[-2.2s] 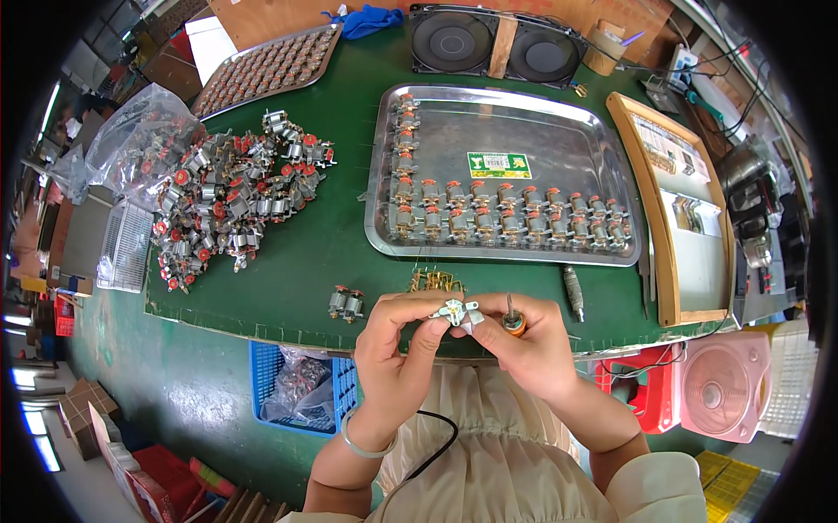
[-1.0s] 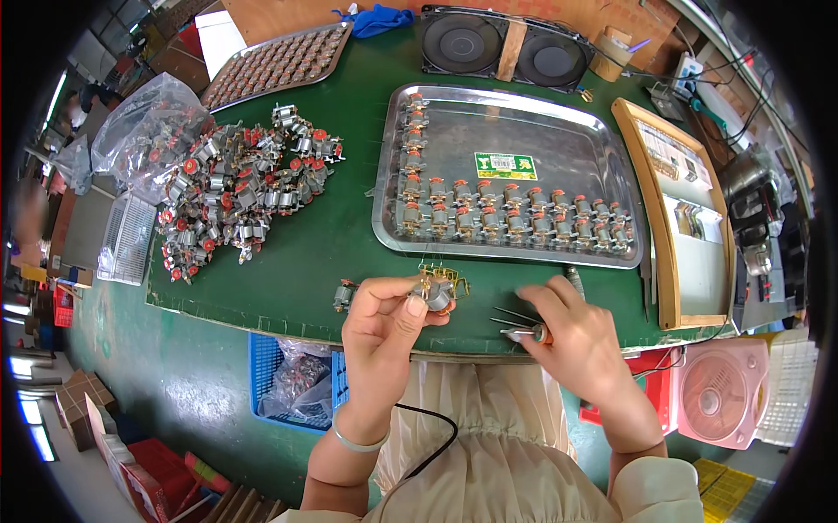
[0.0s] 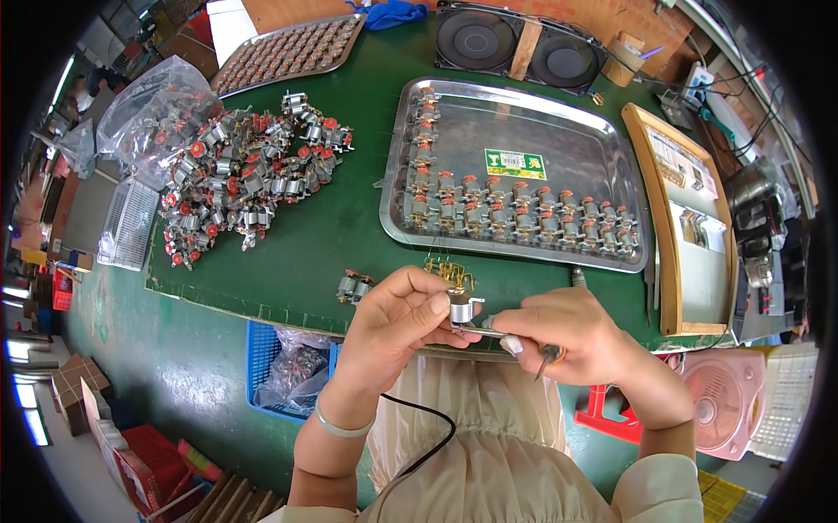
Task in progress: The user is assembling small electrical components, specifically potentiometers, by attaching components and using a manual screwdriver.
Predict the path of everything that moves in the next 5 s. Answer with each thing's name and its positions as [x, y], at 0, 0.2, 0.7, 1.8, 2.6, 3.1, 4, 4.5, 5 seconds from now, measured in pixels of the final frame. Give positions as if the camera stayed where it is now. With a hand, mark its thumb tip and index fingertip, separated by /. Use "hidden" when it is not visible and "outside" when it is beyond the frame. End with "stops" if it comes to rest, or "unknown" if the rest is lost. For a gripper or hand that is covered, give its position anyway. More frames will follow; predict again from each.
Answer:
silver potentiometer with red cap: [461, 309] [465, 313] [456, 305] [389, 277] [457, 298] [459, 294] [437, 264] [441, 269] [418, 296]
orange-handled screwdriver: [551, 353] [556, 324] [552, 366] [491, 315] [526, 281] [529, 285] [501, 318] [501, 324] [483, 335]
metal tweezers: [486, 332] [491, 336] [486, 334] hidden [515, 313] stops
small brass bracket: hidden hidden hidden hidden [461, 286] [460, 281] [424, 257] [426, 263] [402, 291]
left hand: [441, 294]/[448, 292] [445, 296]/[451, 293] [439, 298]/[445, 289] [369, 280]/[375, 265] [444, 301]/[441, 284] [449, 292]/[447, 277] [428, 276]/[422, 234] [428, 282]/[417, 240] [408, 312]/[392, 267]
right hand: [520, 353]/[500, 328] [519, 348]/[497, 330] [522, 354]/[504, 332] [493, 296]/[472, 257] [486, 299]/[477, 235] [486, 297]/[483, 241] [508, 335]/[504, 296] [522, 314]/[489, 312] [513, 325]/[484, 335]

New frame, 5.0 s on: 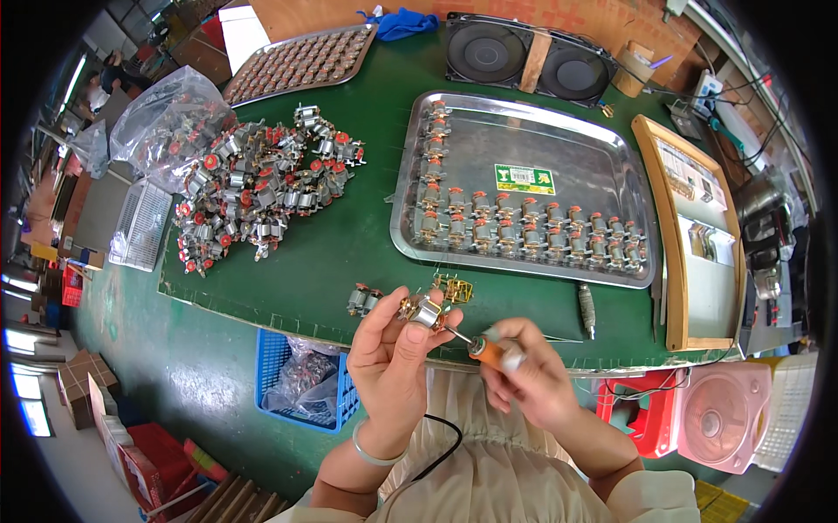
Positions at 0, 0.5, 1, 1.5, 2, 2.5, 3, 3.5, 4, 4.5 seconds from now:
silver potentiometer with red cap: [426, 312] [437, 311] [470, 324] [470, 322] [467, 321] [471, 321] [469, 319] [467, 320] [462, 313] [487, 324]
orange-handled screwdriver: [488, 350] [542, 327] [509, 286] [502, 278] [502, 279] [502, 284] [496, 278] [515, 276] [558, 311] [554, 310]
small brass bracket: [410, 307] [424, 305] hidden hidden hidden hidden hidden hidden hidden [482, 316]
left hand: [415, 328]/[401, 283] [417, 322]/[408, 281] [464, 340]/[470, 309] [461, 339]/[465, 309] [464, 337]/[467, 307] [467, 336]/[469, 308] [466, 334]/[467, 306] [466, 335]/[467, 307] [449, 315]/[459, 285] [462, 314]/[485, 294]
right hand: [518, 342]/[490, 350] [544, 325]/[540, 311] [514, 294]/[519, 233] [517, 286]/[504, 225] [509, 280]/[508, 220] [499, 286]/[498, 229] [495, 285]/[495, 225] [488, 287]/[518, 266] [516, 327]/[524, 307] [516, 308]/[505, 296]

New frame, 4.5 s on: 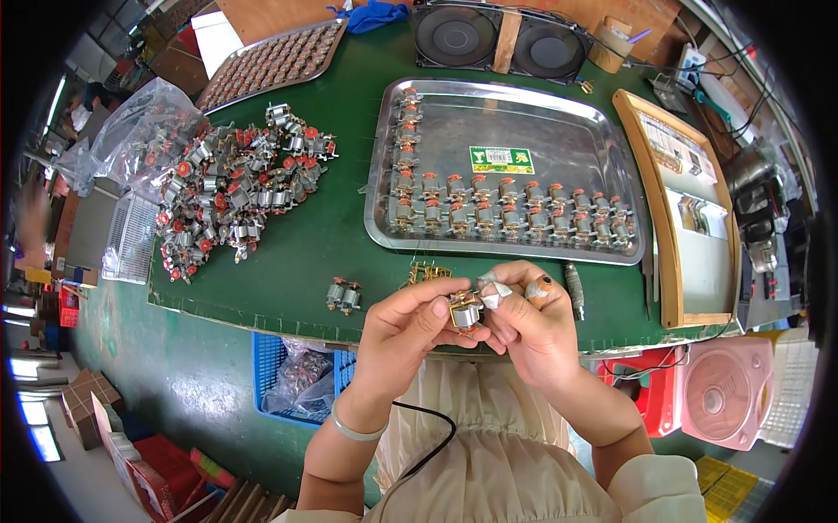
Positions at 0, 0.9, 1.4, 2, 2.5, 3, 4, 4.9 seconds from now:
silver potentiometer with red cap: [466, 310] [465, 297] [462, 298] [447, 290] [453, 292] [456, 298] [437, 289] [434, 289]
orange-handled screwdriver: [536, 292] [519, 313] [513, 313] [537, 321] [533, 346] [548, 319] [533, 344] [518, 322]
metal tweezers: hidden hidden hidden [503, 300] [483, 311] [482, 324] [481, 322] [502, 307]
small brass bracket: [461, 302] [459, 290] [455, 289] [441, 283] [452, 287] [453, 294] [429, 284] [432, 292]
left hand: [439, 302]/[463, 279] [446, 300]/[445, 284] [439, 298]/[443, 281] [426, 296]/[431, 284] [439, 302]/[436, 288] [455, 323]/[439, 295] [449, 307]/[432, 309] [450, 311]/[418, 301]
right hand: [495, 292]/[484, 280] [480, 317]/[468, 301] [476, 320]/[478, 294] [523, 326]/[530, 308] [506, 338]/[500, 309] [514, 341]/[494, 331] [496, 352]/[493, 325] [526, 321]/[522, 303]

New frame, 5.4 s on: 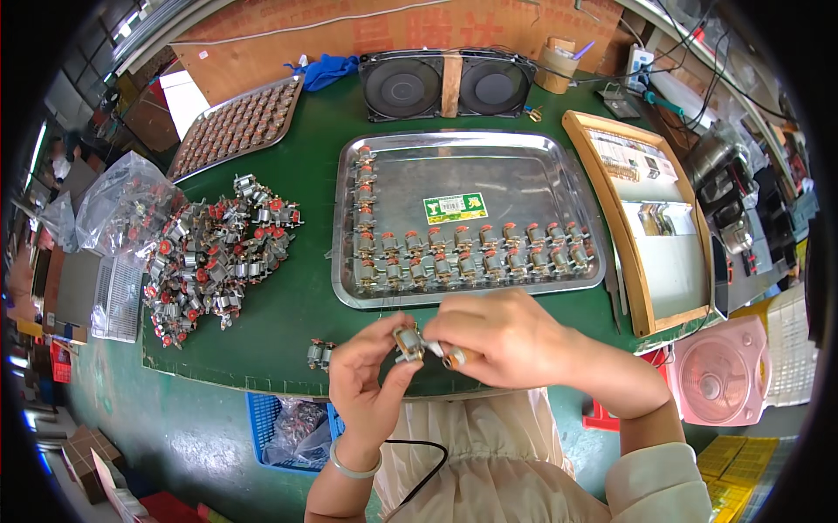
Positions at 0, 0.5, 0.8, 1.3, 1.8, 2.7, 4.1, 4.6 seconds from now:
silver potentiometer with red cap: [409, 344] [400, 296] [395, 267] [386, 220] stops
silver potentiometer with red cap: [329, 356] [329, 356] [332, 352] [337, 341] [334, 358] [356, 355] [414, 369] [420, 360]
orange-handled screwdriver: [454, 357] [409, 223] [409, 223] [369, 327] [369, 337] [465, 324] [469, 376] [549, 333]
left hand: [425, 369]/[377, 334] [321, 377]/[315, 335] [335, 372]/[325, 338] [340, 372]/[321, 339] [342, 364]/[321, 338] [366, 368]/[346, 343] [406, 380]/[401, 358] [415, 362]/[410, 353]
right hand: [455, 341]/[446, 329] [419, 221]/[410, 214] [412, 231]/[397, 217] [358, 357]/[337, 326] [337, 360]/[338, 338] [428, 343]/[422, 317] [438, 374]/[432, 358] [521, 343]/[534, 309]

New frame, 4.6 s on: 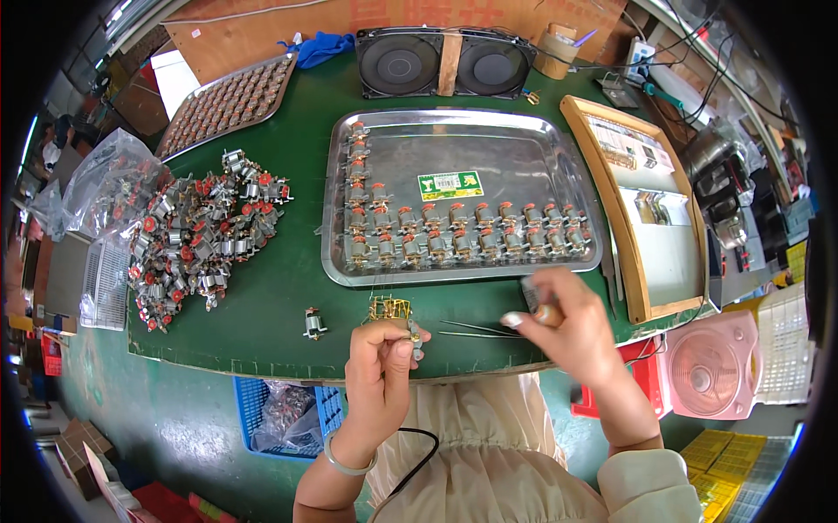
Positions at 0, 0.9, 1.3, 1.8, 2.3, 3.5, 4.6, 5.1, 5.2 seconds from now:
silver potentiometer with red cap: [414, 340] [447, 337] [377, 331] [303, 331] [348, 336] [400, 330] [405, 329] stops
orange-handled screwdriver: [547, 315] [520, 314] [535, 323] [479, 332] [459, 325] [463, 306] [470, 304] stops
stubby grey metal tool: [530, 293] [474, 326] [498, 313] hidden hidden hidden hidden hidden hidden
left hand: [409, 342]/[404, 333] [442, 342]/[437, 334] [378, 342]/[352, 312] [284, 338]/[289, 323] [339, 343]/[336, 328] [389, 332]/[385, 316] stops
right hand: [518, 324]/[532, 290] [496, 325]/[511, 309] [515, 326]/[528, 308] [456, 333]/[457, 294] [439, 325]/[423, 273] [420, 324]/[419, 286] [425, 322]/[426, 281] stops

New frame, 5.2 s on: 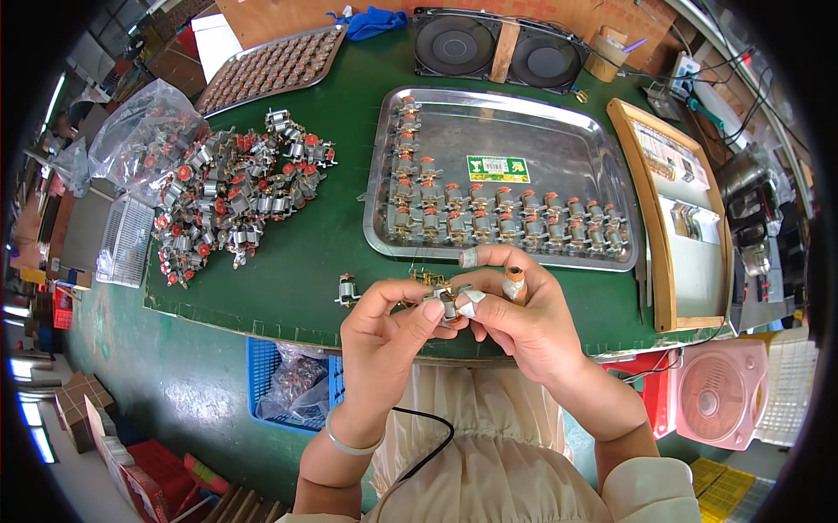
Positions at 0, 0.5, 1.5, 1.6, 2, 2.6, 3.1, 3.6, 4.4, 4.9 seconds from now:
silver potentiometer with red cap: [446, 306] [451, 307] [409, 295] [406, 289] [404, 281] [410, 288] [443, 310] [457, 315] stops
orange-handled screwdriver: [515, 285] [520, 287] [513, 343] [487, 338] [477, 329] [485, 325] [530, 304] [492, 273] [491, 269] [492, 264]
small brass bracket: [448, 292] [450, 293] [397, 287] [392, 281] [391, 276] [394, 283] hidden hidden hidden hidden
left hand: [433, 305]/[430, 289] [438, 307]/[434, 291] [397, 304]/[391, 266] [390, 301]/[388, 262] [391, 294]/[386, 259] [395, 302]/[383, 264] [434, 321]/[428, 286] [453, 332]/[455, 301] stops
right hand: [469, 298]/[473, 256] [472, 296]/[478, 255] [508, 347]/[502, 309] [484, 355]/[482, 315] [471, 340]/[470, 309] [504, 317]/[476, 306] [524, 312]/[529, 266] [497, 289]/[495, 222] [489, 275]/[490, 209] [496, 252]/[492, 200]

